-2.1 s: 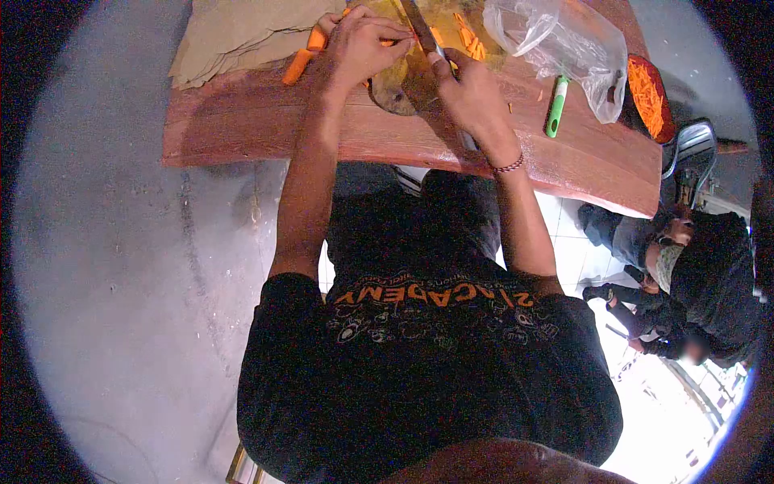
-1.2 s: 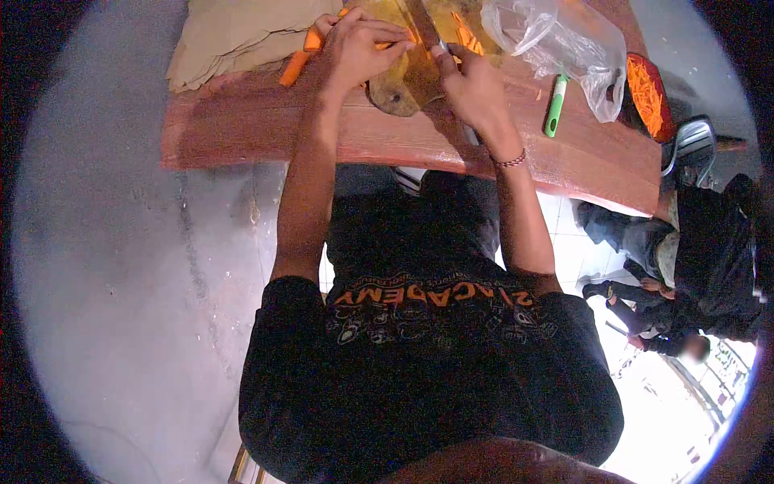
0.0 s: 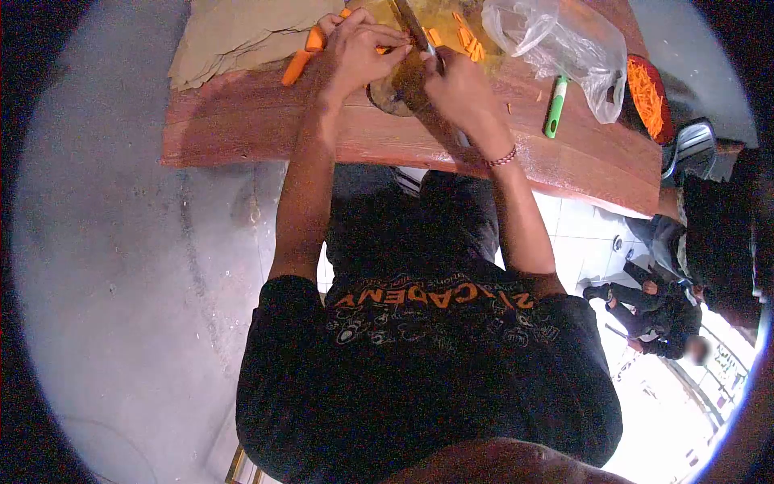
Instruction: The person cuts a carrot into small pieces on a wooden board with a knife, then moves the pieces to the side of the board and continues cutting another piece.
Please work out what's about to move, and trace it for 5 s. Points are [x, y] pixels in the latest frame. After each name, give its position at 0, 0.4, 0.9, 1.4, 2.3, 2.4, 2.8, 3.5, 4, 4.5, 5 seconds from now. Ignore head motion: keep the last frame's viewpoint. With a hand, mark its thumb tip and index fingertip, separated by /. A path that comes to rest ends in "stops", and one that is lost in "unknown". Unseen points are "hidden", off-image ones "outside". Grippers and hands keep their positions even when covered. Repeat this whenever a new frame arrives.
steel kitchen knife: [426, 46] [437, 33] [460, 43] [458, 65] [456, 66] [457, 66] [459, 70] [459, 70] [442, 62] [449, 65] [448, 70]
flat carrot piece: hidden hidden hidden hidden hidden hidden [380, 32] [422, 61] [419, 57] stops
left hand: [404, 48]/[402, 40] [406, 49]/[407, 39] [380, 42]/[378, 29] [370, 48]/[364, 33] [360, 55]/[356, 39] [359, 55]/[353, 41] [374, 46]/[367, 33] [416, 68]/[404, 54] [416, 66]/[405, 44] [420, 65]/[404, 47] [420, 68]/[400, 49]
right hand: [424, 56]/[434, 61] [435, 41]/[449, 53] [461, 60]/[469, 65] [455, 79]/[461, 82] [454, 86]/[462, 82] [455, 87]/[462, 84] [460, 88]/[460, 92] [464, 89]/[463, 100] [449, 71]/[448, 90] [452, 78]/[451, 98] [454, 78]/[453, 101]

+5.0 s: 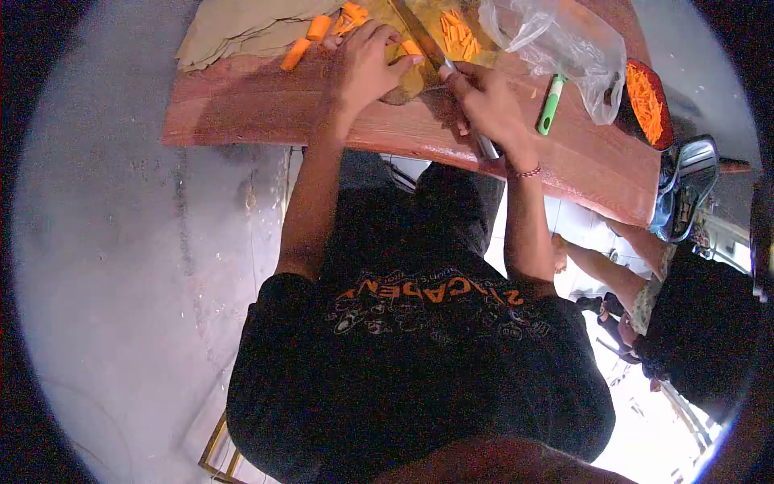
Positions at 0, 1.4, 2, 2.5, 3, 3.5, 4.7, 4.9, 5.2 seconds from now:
steel kitchen knife: [439, 59] [448, 63] stops
flat carrot piece: [411, 51] [419, 56] [425, 57] stops
left hand: [414, 59]/[396, 41] [419, 64]/[401, 48] [391, 58]/[419, 50] [413, 63]/[413, 50] [422, 78]/[416, 63] [426, 76]/[419, 61] [420, 68]/[418, 54] [425, 69]/[423, 55] [425, 71]/[423, 57]
right hand: [444, 67]/[443, 90] [455, 68]/[457, 97] [459, 77]/[453, 90] [465, 72]/[461, 93] [460, 78]/[460, 96] [458, 72]/[465, 97] [460, 68]/[459, 91] [460, 75]/[457, 94] [457, 75]/[455, 100]

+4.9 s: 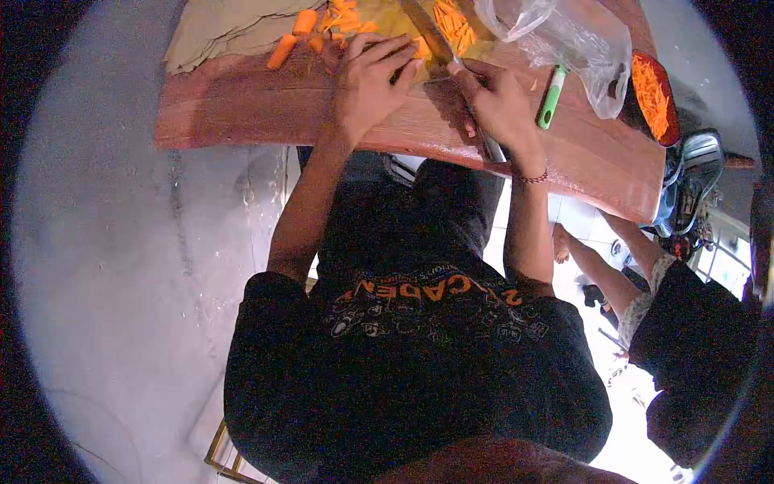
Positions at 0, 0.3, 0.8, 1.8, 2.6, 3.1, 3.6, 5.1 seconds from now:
steel kitchen knife: [445, 54] [443, 57] [447, 58] [435, 47] [433, 58] [428, 56] [442, 44] [433, 63]
right hand: [452, 68]/[450, 87] [449, 68]/[448, 95] [454, 68]/[454, 95] [441, 55]/[444, 66] [439, 69]/[444, 78] [435, 69]/[441, 79] [450, 55]/[453, 66] [440, 76]/[443, 87]

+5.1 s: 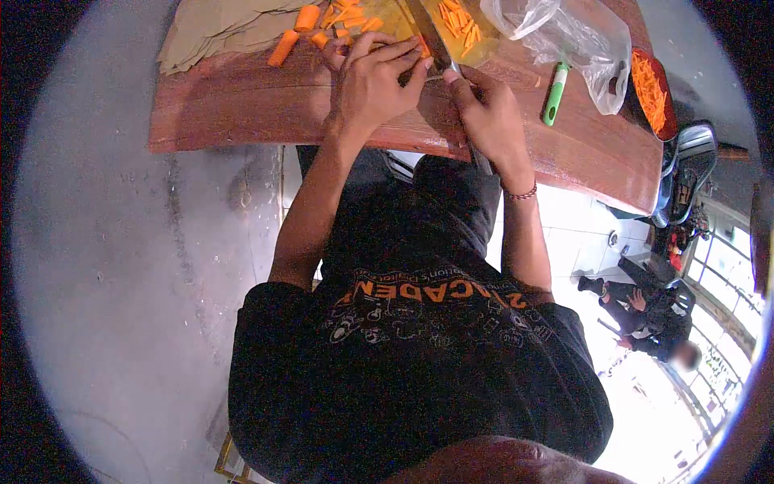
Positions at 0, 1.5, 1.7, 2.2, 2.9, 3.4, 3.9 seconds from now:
steel kitchen knife: [443, 60] [441, 55] [444, 58] [448, 47] [438, 62] [435, 62] [450, 20]
right hand: [452, 73]/[452, 84] [448, 69]/[452, 76] [451, 69]/[453, 78] [455, 59]/[460, 67] [446, 77]/[448, 81] [438, 78]/[444, 88] [453, 30]/[454, 41]

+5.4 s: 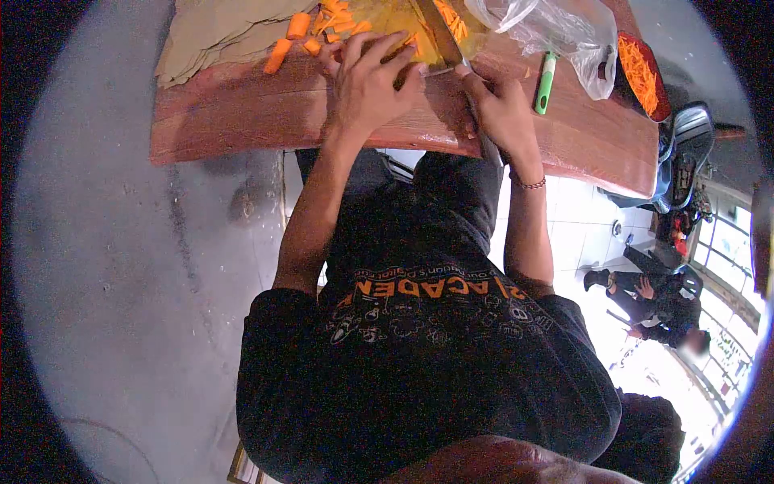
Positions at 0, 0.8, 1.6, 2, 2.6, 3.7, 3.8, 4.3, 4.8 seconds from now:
steel kitchen knife: [453, 58] [435, 68] [443, 55] [447, 57] [447, 63] [444, 59] stops
thin carrot slice: hidden hidden [361, 29] [365, 25] [364, 27] [402, 32] stops
left hand: [419, 71]/[412, 55] [381, 41]/[378, 16] [363, 33]/[349, 30] [355, 33]/[341, 29] [364, 29]/[350, 26] [398, 39]/[391, 26] [399, 41]/[396, 30] [402, 44]/[401, 33] [403, 46]/[400, 34]
right hand: [464, 67]/[464, 79] [443, 81]/[441, 92] [452, 67]/[445, 78] [457, 70]/[448, 86] [455, 76]/[448, 89] [455, 71]/[454, 77] [451, 71]/[447, 79] [444, 70]/[443, 75] [445, 69]/[443, 73]

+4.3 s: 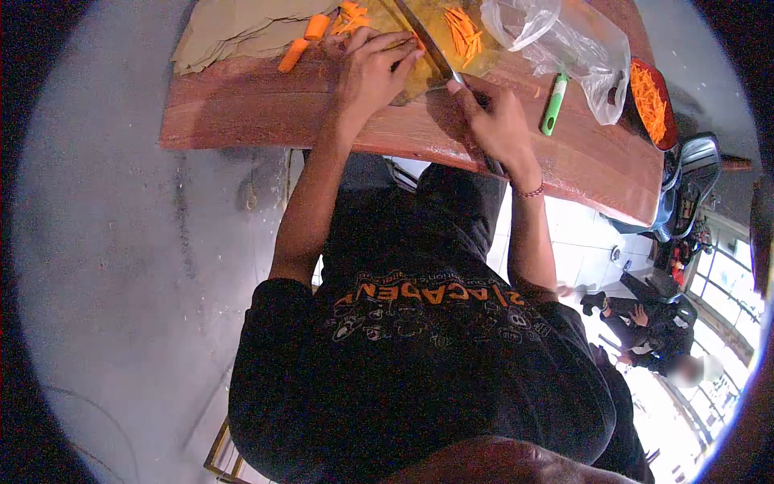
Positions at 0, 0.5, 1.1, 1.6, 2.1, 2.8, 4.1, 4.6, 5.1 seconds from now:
steel kitchen knife: [447, 73] [450, 73] [450, 74] [447, 73] [442, 71] [446, 73] [440, 63] [440, 65] [434, 59]
right hand: [454, 84]/[453, 89] [455, 83]/[453, 87] [457, 85]/[455, 92] [454, 85]/[455, 90] [447, 83]/[451, 89] [454, 86]/[453, 89] [447, 72]/[450, 79] [447, 75]/[448, 83] [439, 69]/[449, 76]

